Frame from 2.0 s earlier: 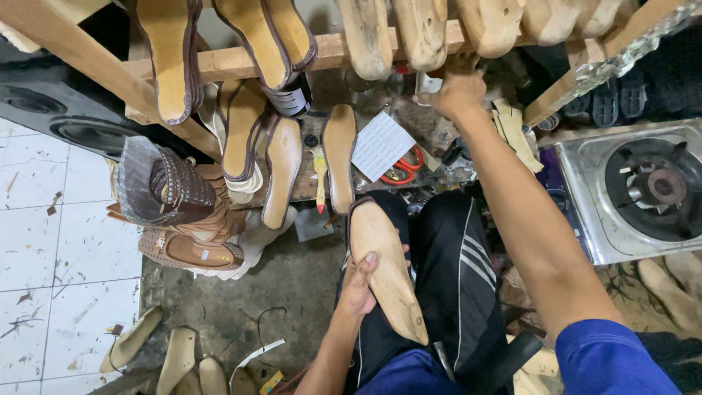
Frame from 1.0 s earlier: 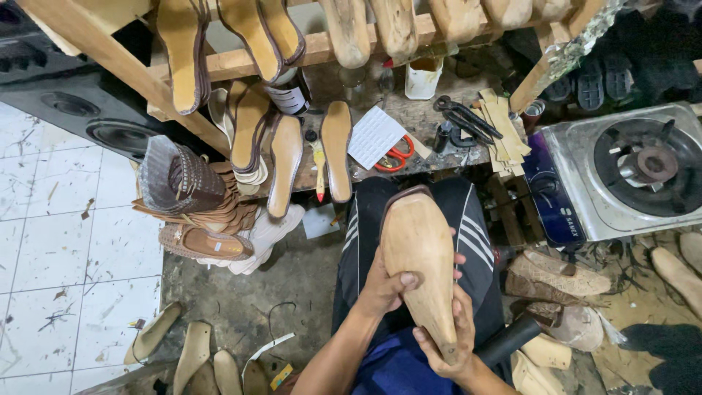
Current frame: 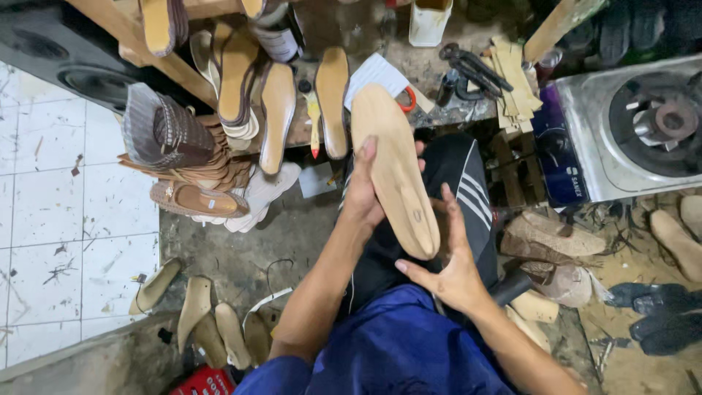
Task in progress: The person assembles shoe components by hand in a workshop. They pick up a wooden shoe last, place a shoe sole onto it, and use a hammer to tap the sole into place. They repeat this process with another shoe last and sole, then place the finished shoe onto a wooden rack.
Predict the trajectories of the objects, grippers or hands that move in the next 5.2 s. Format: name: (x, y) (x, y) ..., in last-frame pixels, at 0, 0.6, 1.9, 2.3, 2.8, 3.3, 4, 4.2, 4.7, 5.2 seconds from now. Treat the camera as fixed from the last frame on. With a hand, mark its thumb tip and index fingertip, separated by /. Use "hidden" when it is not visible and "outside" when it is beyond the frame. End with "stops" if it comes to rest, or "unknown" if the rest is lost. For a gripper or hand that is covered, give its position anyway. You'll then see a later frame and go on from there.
wooden shoe last: (395, 170) (386, 158) (431, 147) (419, 146) (426, 151) (427, 153) (424, 154) (424, 153) (423, 152) (451, 148)
tan insole with brown edging: hidden hidden (418, 166) (410, 168) (420, 173) (423, 174) (423, 175) (423, 174) (423, 173) (453, 166)
small dark cylinder: (445, 89) (445, 89) (445, 89) (445, 89) (462, 71) (509, 8) (495, 9) stops
left hand: (367, 139)/(408, 133) (352, 125)/(389, 114) (383, 185)/(373, 142) (375, 192)/(369, 151) (379, 196)/(371, 159) (379, 199)/(372, 160) (379, 199)/(372, 161) (379, 199)/(372, 160) (378, 196)/(372, 158) (396, 191)/(390, 152)
right hand: (403, 265)/(446, 197) (416, 237)/(427, 197) (469, 202)/(418, 174) (483, 202)/(418, 175) (467, 71)/(479, 58) (499, 11)/outside (419, 74)/(417, 70) (412, 82)/(411, 75) (456, 80)/(459, 70) (412, 189)/(407, 178)

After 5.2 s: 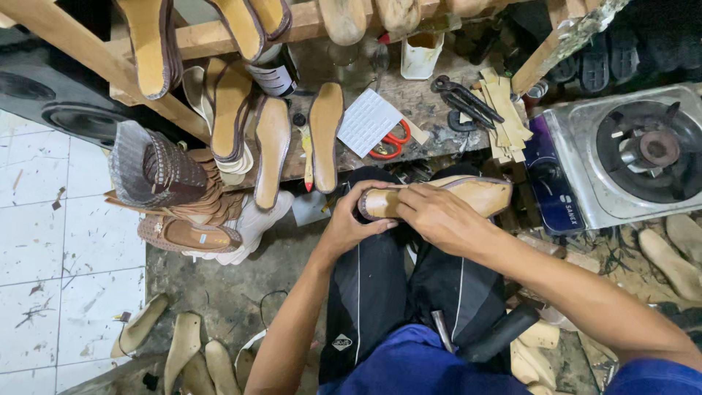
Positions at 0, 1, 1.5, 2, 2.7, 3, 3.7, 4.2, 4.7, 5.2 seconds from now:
wooden shoe last: (448, 181) (451, 181) (458, 180) (457, 181) (454, 180) (426, 184) (425, 188) (410, 189) (455, 181) (443, 183)
tan insole with brown edging: (450, 199) (450, 199) (454, 200) (453, 201) (456, 196) (427, 204) (427, 207) (414, 205) (453, 203) (428, 209)
cobbler's hammer with black handle: (491, 338) (491, 338) (491, 338) (491, 338) (491, 338) (484, 345) (473, 213) (442, 195) (404, 168) (461, 227)
right hand: (411, 223)/(405, 212) (399, 207)/(399, 196) (388, 192)/(391, 188) (386, 194)/(389, 190) (384, 197)/(385, 188) (488, 332)/(471, 288) (446, 226)/(449, 216) (415, 219)/(424, 197) (384, 202)/(396, 175) (444, 238)/(445, 229)

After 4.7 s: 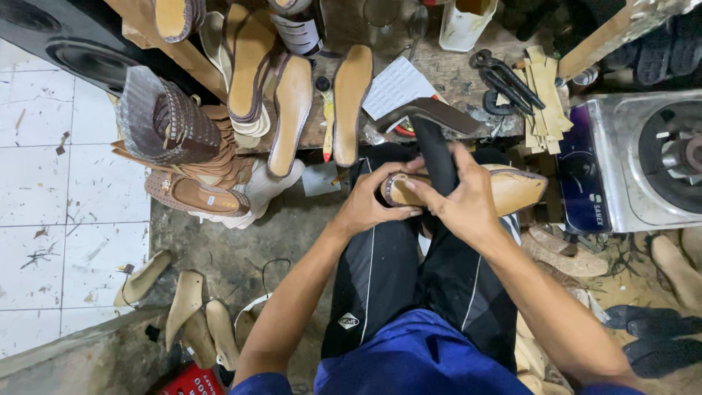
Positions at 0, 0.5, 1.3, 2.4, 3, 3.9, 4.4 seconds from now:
wooden shoe last: (488, 168) (474, 169) (488, 169) (473, 170) (468, 170) (462, 169) (500, 175)
tan insole with brown edging: (483, 191) (454, 194) (486, 191) (480, 189) (477, 189) (467, 189) (461, 196)
cobbler's hammer with black handle: (435, 148) (483, 214) (427, 152) (466, 209) (469, 214) (452, 218) (492, 350)
left hand: (412, 212)/(410, 170) (415, 213)/(410, 172) (413, 212)/(412, 168) (414, 215)/(410, 167) (414, 211)/(409, 169) (416, 208)/(412, 166) (454, 212)/(509, 188)
right hand: (412, 184)/(428, 156) (472, 228)/(473, 218) (410, 179)/(425, 153) (455, 220)/(462, 196) (451, 224)/(457, 201) (445, 232)/(459, 217) (506, 324)/(511, 322)

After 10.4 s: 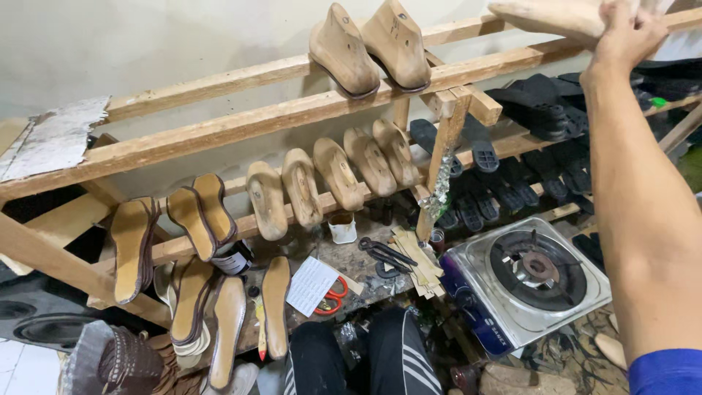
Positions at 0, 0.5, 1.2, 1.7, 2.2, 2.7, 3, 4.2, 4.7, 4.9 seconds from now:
wooden shoe last: (570, 18) (518, 171) (454, 360) (429, 372) (380, 383) (354, 394) outside (320, 338) (339, 370) (343, 378)
tan insole with brown edging: (227, 329) (227, 329) (227, 329) (222, 323) (321, 370) (316, 348) (327, 338) hidden (303, 321) (309, 318)

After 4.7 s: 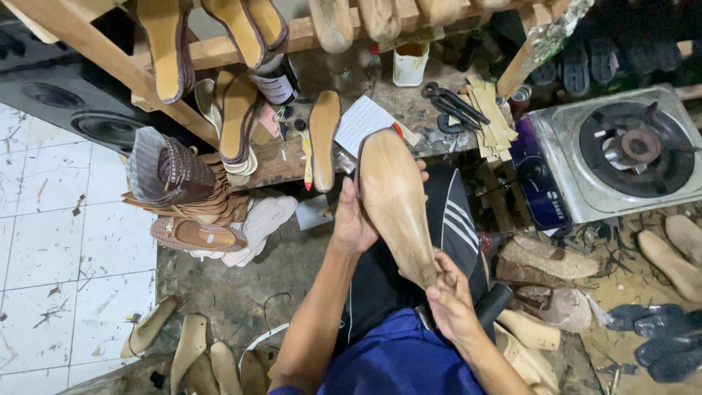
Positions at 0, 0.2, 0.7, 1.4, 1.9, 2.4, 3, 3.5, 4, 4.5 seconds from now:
wooden shoe last: (397, 206) (399, 214) (414, 213) (452, 169) (414, 169) (409, 171) (412, 172) (413, 171) (448, 165) (427, 170)
tan insole with brown edging: (363, 154) (369, 151) (380, 158) (411, 185) (409, 184) (403, 184) (404, 181) (408, 180) (408, 183) (418, 188)
left hand: (353, 182)/(399, 152) (348, 180)/(402, 154) (392, 220)/(402, 159) (443, 212)/(454, 182) (370, 177)/(361, 147) (378, 212)/(369, 176) (380, 218)/(370, 182) (382, 217)/(372, 181) (387, 214)/(378, 179) (391, 215)/(382, 179)
right hand: (429, 287)/(425, 248) (432, 298)/(431, 250) (448, 293)/(428, 247) (459, 217)/(459, 188) (446, 225)/(397, 197) (451, 221)/(401, 197) (406, 105)/(410, 96) (395, 105)/(400, 101) (404, 197)/(397, 187) (400, 186)/(397, 177)

